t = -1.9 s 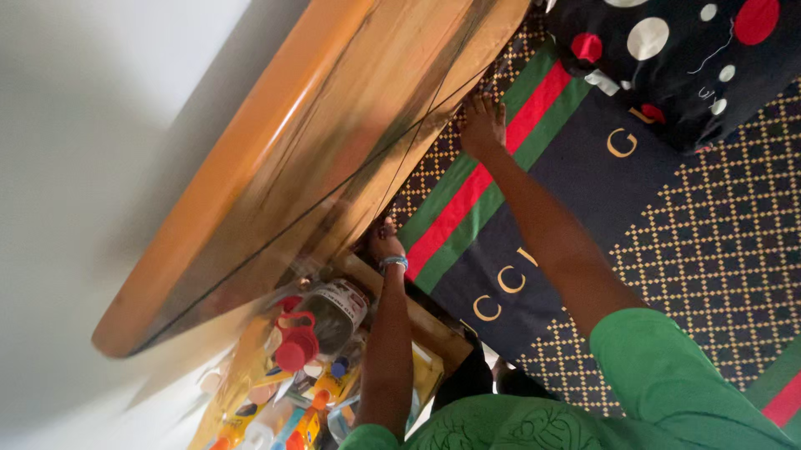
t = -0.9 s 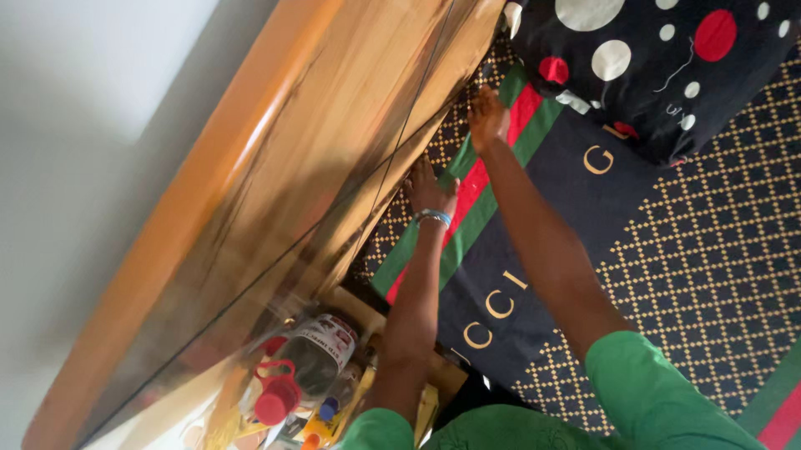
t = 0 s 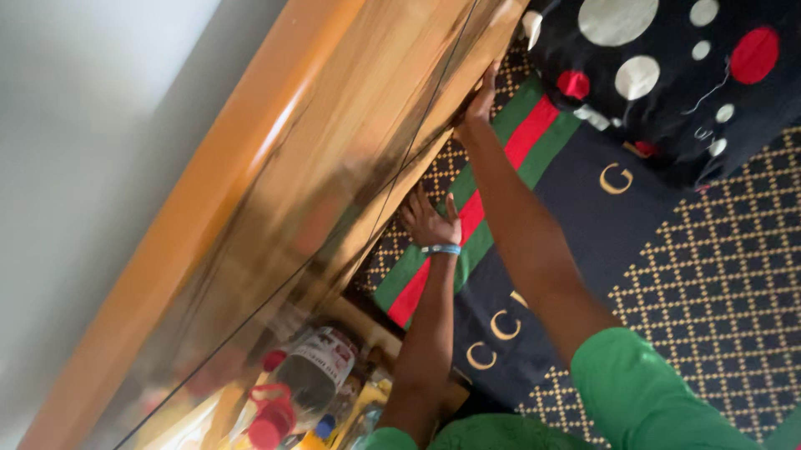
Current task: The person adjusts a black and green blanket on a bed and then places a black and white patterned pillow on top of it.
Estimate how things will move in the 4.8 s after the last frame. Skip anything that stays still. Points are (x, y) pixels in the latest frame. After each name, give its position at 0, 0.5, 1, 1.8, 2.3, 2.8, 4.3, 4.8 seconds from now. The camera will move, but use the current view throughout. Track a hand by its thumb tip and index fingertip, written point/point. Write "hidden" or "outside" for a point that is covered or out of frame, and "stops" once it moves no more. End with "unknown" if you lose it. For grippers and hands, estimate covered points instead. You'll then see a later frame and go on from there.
black and green Gucci blanket: (626, 275) (627, 280) (604, 276) (606, 279) (604, 274) (619, 299) (707, 388) (738, 367)
left hand: (452, 193)/(415, 182) (412, 228)/(390, 218) (370, 264)/(367, 257) (347, 256)/(347, 254) (349, 252)/(344, 250) (358, 250)/(356, 253) (527, 405)/(529, 368) (540, 396)/(526, 373)
right hand: (498, 63)/(460, 59) (461, 152)/(439, 146) (373, 273)/(376, 250) (388, 302)/(381, 276) (389, 303)/(381, 282) (427, 361)/(419, 350) (533, 426)/(525, 412) (576, 390)/(578, 378)

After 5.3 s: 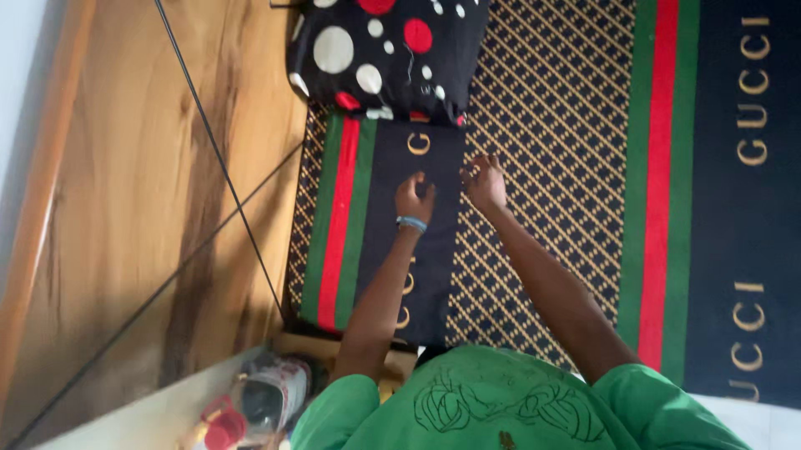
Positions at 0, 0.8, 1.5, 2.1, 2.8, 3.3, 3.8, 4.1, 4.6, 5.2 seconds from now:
black polka-dot pillow: (388, 44) (397, 17) (573, 103) (589, 102) stops
black and green Gucci blanket: (563, 175) (563, 175) (563, 175) (563, 175) (492, 25) (490, 41) (492, 36) (489, 27) (489, 42) (483, 72)
left hand: (432, 186)/(421, 174) (404, 90)/(400, 92) (549, 208)/(530, 195) (381, 138)/(377, 136) (364, 41)/(325, 30) (364, 28)/(335, 39) (347, 28)/(327, 16) (354, 33)/(327, 26) (346, 61)/(331, 45) (355, 106)/(329, 86)
right hand: (465, 171)/(474, 163) (446, 73)/(441, 79) (611, 209)/(619, 194) (473, 88)/(469, 88) outside outside outside outside (344, 46)/(344, 16) (363, 100)/(362, 65)

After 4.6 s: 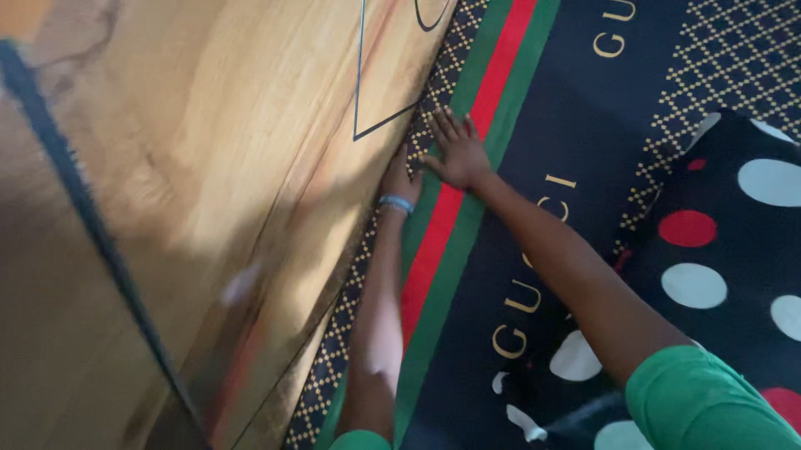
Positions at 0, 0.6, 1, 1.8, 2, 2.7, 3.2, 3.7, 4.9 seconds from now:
black polka-dot pillow: (720, 294) (720, 294) (720, 294) (699, 283) (670, 271) (612, 327) (601, 334) (589, 339) (536, 344)
black and green Gucci blanket: (601, 175) (584, 209) (575, 221) outside stops
left hand: (419, 168)/(405, 143) (417, 230)/(389, 195) (415, 284)/(371, 265) (571, 372)/(552, 324) (601, 404)/(564, 352) outside outside outside outside
right hand: (424, 157)/(435, 118) (435, 246)/(446, 197) (429, 295)/(448, 232) (641, 417)/(666, 394) outside outside outside outside outside

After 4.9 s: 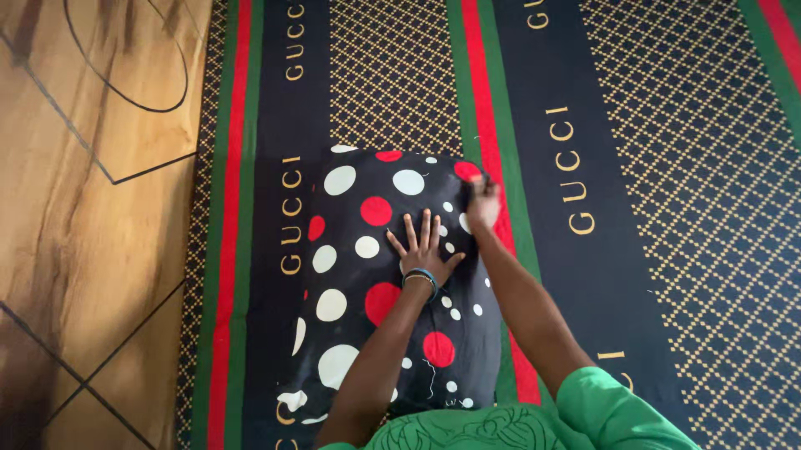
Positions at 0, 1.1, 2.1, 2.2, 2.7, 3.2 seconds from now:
left hand: (463, 259)/(433, 216) (460, 261)/(435, 222) (433, 385)/(433, 328) (433, 385)/(433, 329) (422, 362)/(422, 361) (426, 376)/(423, 355)
right hand: (472, 173)/(493, 178) (489, 270)/(488, 277) (490, 366)/(497, 371) (493, 372)/(499, 378) (479, 405)/(484, 402) (461, 391)/(462, 391)

